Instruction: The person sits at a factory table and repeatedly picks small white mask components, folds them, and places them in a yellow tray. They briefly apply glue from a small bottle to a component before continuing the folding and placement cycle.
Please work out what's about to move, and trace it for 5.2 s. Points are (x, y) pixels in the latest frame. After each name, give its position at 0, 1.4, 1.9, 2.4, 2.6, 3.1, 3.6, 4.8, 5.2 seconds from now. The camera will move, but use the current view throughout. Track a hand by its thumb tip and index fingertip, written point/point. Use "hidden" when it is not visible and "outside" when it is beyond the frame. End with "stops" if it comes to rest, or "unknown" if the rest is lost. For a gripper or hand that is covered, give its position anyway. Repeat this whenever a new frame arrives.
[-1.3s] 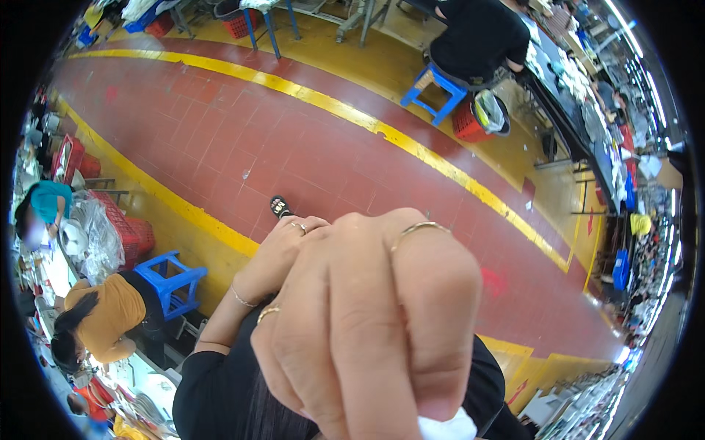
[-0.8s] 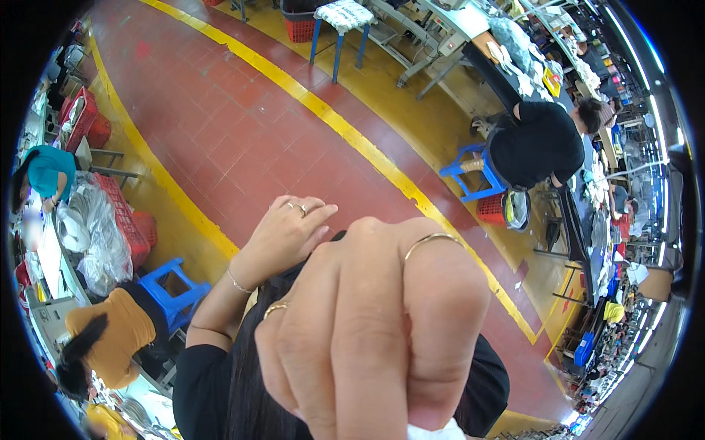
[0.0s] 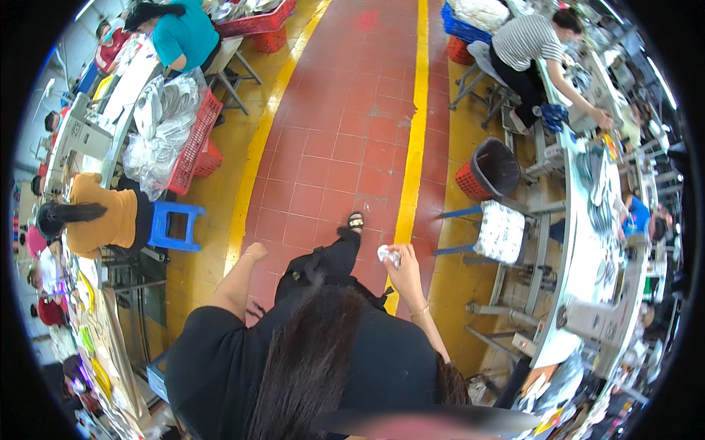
left hand: (268, 255)/(265, 254) (416, 164)/(411, 162) (332, 324)/(330, 327) (317, 321)/(321, 321) (282, 351)/(291, 351) (239, 397)/(248, 398) (202, 408)/(214, 411) (133, 381)/(136, 381) (138, 377)/(143, 378)
right hand: (388, 259)/(392, 250) (455, 181)/(455, 185) (357, 157)/(357, 158) (267, 272)/(269, 266) (244, 304)/(245, 292) (210, 353)/(210, 342) (171, 371)/(171, 365) (143, 359)/(146, 358) (152, 339)/(154, 336)

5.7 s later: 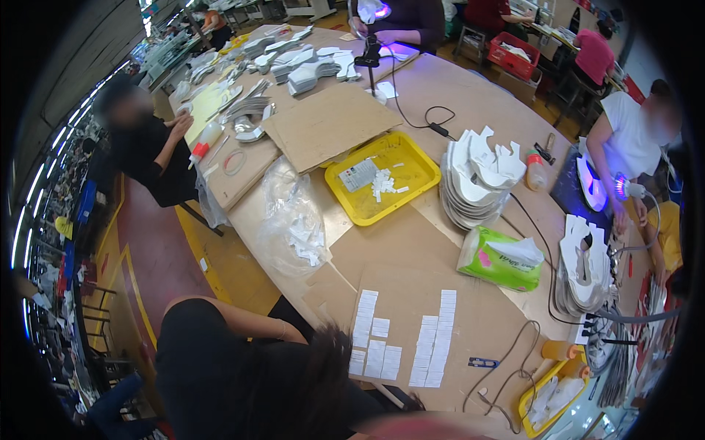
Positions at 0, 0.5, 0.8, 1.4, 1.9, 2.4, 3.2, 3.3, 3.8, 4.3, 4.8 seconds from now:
small white strip: hidden hidden hidden hidden hidden hidden hidden hidden hidden (385, 346) (375, 365)
left hand: (309, 363)/(309, 367) (312, 360)/(317, 358) (325, 360)/(332, 358) (323, 367)/(325, 358) (322, 369)/(327, 358) (329, 340)/(328, 336) (378, 332)/(378, 326) (377, 330)/(377, 325) (381, 321)/(383, 317) (377, 346)/(377, 344) (373, 354)/(370, 359)
right hand: (397, 341)/(402, 339) (394, 340)/(400, 337) (388, 347)/(394, 341) (383, 360)/(389, 352) (413, 389)/(422, 383) (386, 398)/(390, 393) (359, 391)/(364, 386) (356, 391)/(363, 385) (355, 390)/(363, 382) (375, 372)/(377, 368) (376, 370)/(380, 364)

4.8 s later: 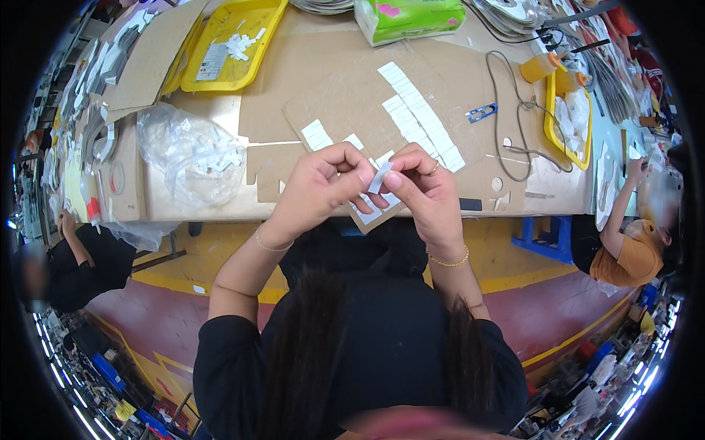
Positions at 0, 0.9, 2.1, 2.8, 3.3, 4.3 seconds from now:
small white strip: (380, 177) (389, 185) (384, 225) (396, 245) (401, 270) (411, 262)
left hand: (365, 167)/(369, 179) (373, 174)/(379, 186) (375, 229)/(372, 223) (379, 250)/(382, 245) (389, 277)/(387, 266) (392, 263)/(384, 262)
right hand: (387, 181)/(385, 172) (401, 167)/(393, 170) (394, 235)/(392, 225) (385, 265)/(401, 241) (384, 283)/(403, 262) (411, 286)/(415, 254)

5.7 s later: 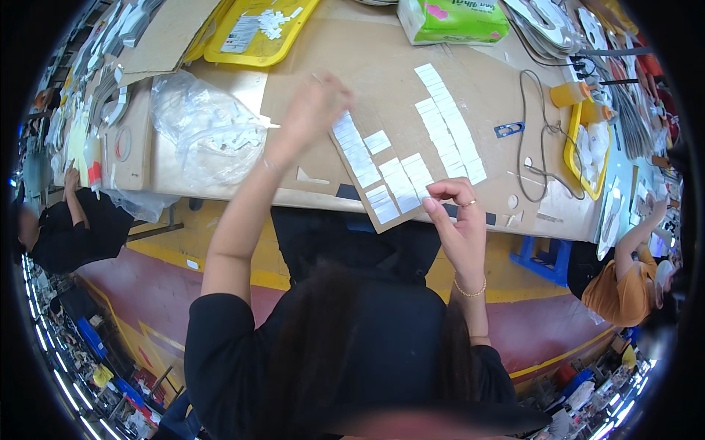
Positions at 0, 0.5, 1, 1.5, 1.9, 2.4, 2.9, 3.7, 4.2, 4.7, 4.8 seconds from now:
small white strip: hidden hidden hidden hidden hidden (395, 163) (424, 205) (421, 210) (429, 212) (431, 221) (430, 224)
left hand: (347, 105)/(344, 96) (371, 144)/(366, 137) (369, 140)/(368, 132) (388, 181)/(383, 162) (380, 177)/(379, 171) (385, 157)/(387, 151) (398, 208)/(414, 201) (409, 237)/(428, 190) (420, 217)/(419, 210) (425, 227)/(420, 214) (424, 231)/(420, 216)
right hand: (424, 200)/(432, 189) (419, 199)/(424, 193) (412, 209)/(418, 201) (414, 194)/(419, 184) (415, 203)/(420, 196) (413, 197)/(420, 183) (449, 204)/(429, 204) (436, 213)/(432, 212) (454, 215)/(438, 212) (438, 233)/(436, 222) (431, 238)/(433, 225)

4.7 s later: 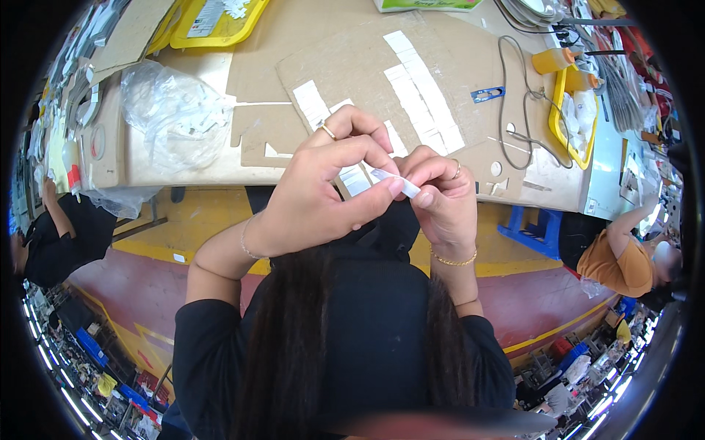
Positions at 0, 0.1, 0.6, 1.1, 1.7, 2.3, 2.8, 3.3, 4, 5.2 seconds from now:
small white strip: (400, 184) (400, 187) (396, 214) (403, 247) (407, 251) (399, 207) (390, 187) hidden hidden hidden
left hand: (393, 191)/(388, 177) (393, 195)/(387, 179) (378, 222)/(381, 214) (378, 248)/(385, 239) (382, 254)/(390, 243) (378, 215)/(375, 206) (365, 194)/(365, 189) (232, 14)/(228, 14) (320, 148)/(298, 88) (333, 125)/(319, 85)
right hand: (409, 197)/(407, 185) (402, 204)/(404, 188) (383, 230)/(404, 213) (380, 257)/(407, 240) (384, 262)/(411, 243) (395, 250)/(406, 205) (390, 193)/(398, 192) (403, 158)/(408, 144) (350, 116)/(350, 107) (347, 110)/(355, 95)

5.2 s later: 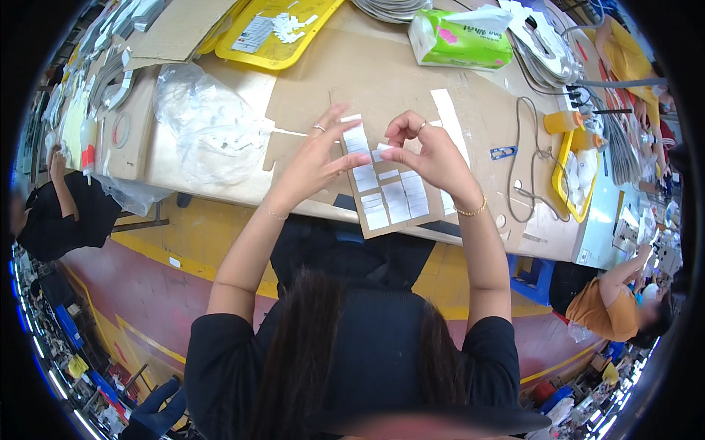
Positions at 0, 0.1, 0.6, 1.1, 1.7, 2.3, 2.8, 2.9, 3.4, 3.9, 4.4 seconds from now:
small white strip: (384, 147) (381, 154) (398, 189) (403, 202) (409, 247) (413, 258) (412, 261) (412, 261) (409, 258) (407, 232) hidden
left hand: (366, 164)/(357, 123) (373, 168)/(367, 145) (386, 184)/(383, 187) (392, 201)/(393, 192) (403, 247)/(403, 240) (396, 258)/(407, 250) (386, 259)/(397, 255) (386, 260)/(398, 256) (394, 254)/(399, 244) (394, 229)/(390, 227) (292, 38)/(284, 35)
right hand: (384, 153)/(392, 140) (382, 165)/(391, 149) (403, 202)/(403, 188) (413, 210)/(409, 203) (405, 263)/(416, 246) (398, 265)/(419, 253) (398, 265)/(417, 258) (398, 265)/(417, 258) (399, 270)/(418, 257) (408, 240)/(413, 236) (410, 184)/(415, 180)

